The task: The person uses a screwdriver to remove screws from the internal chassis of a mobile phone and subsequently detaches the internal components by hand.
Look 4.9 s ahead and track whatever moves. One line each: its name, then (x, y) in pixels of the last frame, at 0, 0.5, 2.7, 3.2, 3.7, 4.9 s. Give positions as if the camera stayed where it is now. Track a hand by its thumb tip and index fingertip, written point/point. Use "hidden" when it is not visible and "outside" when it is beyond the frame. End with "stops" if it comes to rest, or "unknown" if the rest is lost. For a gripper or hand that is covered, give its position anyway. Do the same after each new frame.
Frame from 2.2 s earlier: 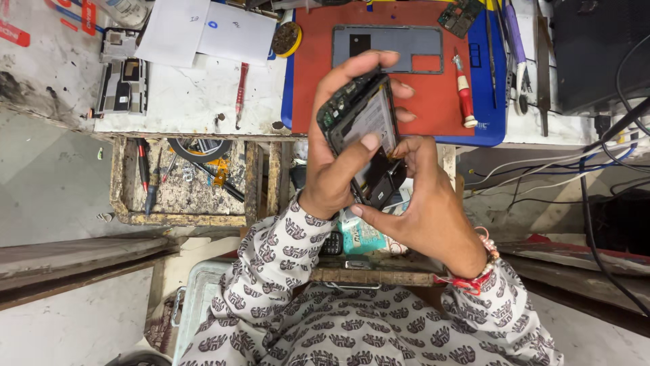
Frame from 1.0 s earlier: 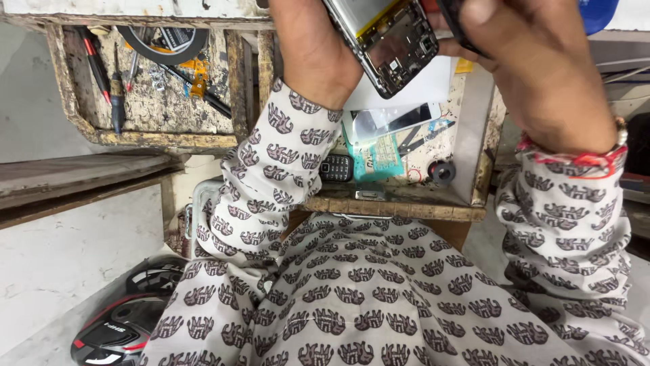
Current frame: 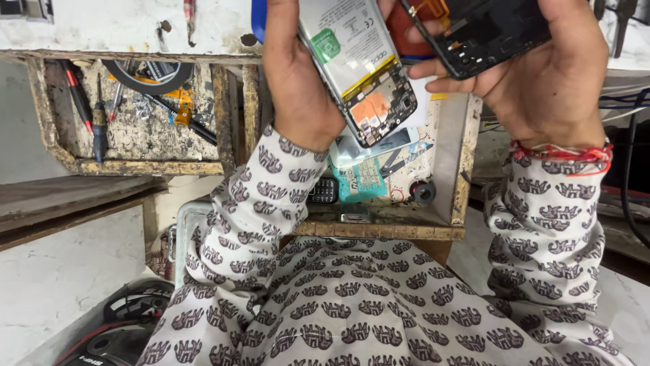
opened phone chassis with battery: (352, 59) (346, 73) (235, 112) (249, 113) (264, 114) (420, 45)
black plastic phone frame: (482, 25) (482, 28) hidden hidden hidden outside
left hand: outside (270, 29)/(339, 8) (118, 101)/(155, 88) unknown
right hand: outside outside/(463, 15) unknown

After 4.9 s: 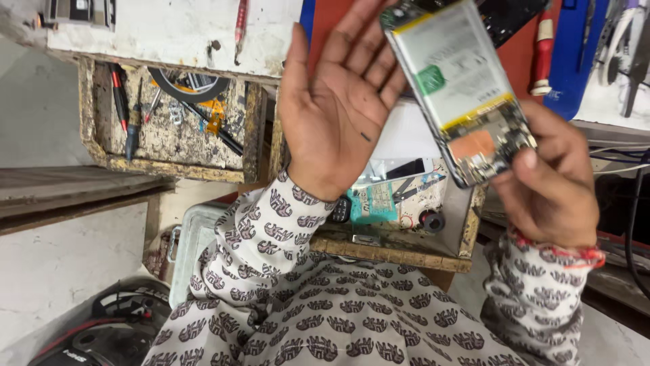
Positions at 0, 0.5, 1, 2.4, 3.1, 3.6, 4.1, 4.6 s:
opened phone chassis with battery: (457, 86) (518, 158) (490, 164) (406, 84) (452, 99) hidden hidden hidden
crumpled white cloth: hidden hidden hidden (325, 172) (329, 153) (331, 161) (331, 155) (312, 146)
white paper sheets: (406, 132) (406, 132) (406, 132) (406, 132) (406, 132) (400, 129) (396, 137) (424, 142)
right hand: (524, 156)/(491, 122) (559, 235)/(538, 190) (531, 238)/(518, 189) (463, 114)/(503, 87) (397, 173)/(393, 154) (396, 174)/(392, 154) (407, 171)/(397, 129) (455, 190)/(452, 152)

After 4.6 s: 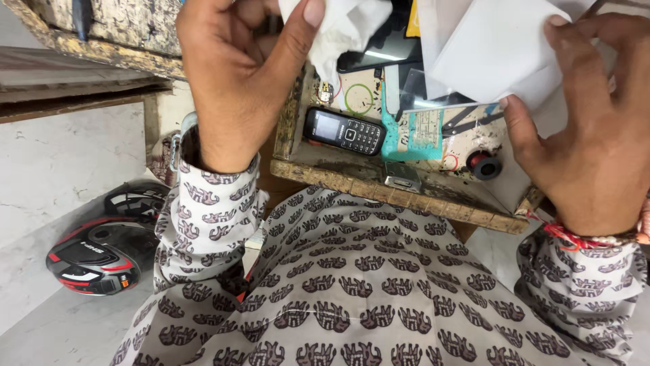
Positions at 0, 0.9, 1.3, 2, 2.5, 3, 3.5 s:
crumpled white cloth: (340, 26) (347, 40) (357, 38) (345, 36) (314, 43) (246, 59) (157, 61)
white paper sheets: (500, 49) (484, 49) (483, 51) (491, 40) (502, 31) (496, 26) (499, 17)
left hand: (305, 17)/outside (337, 20)/(330, 12) (327, 26)/(344, 1) (298, 58)/outside (286, 64)/(283, 14) (229, 44)/(204, 27) (191, 60)/(164, 47)
right hand: (534, 126)/(559, 64) (508, 109)/(511, 85) (548, 100)/(509, 79) (481, 111)/(450, 86) (521, 97)/(480, 61) (540, 85)/(488, 43) (526, 85)/(480, 48)

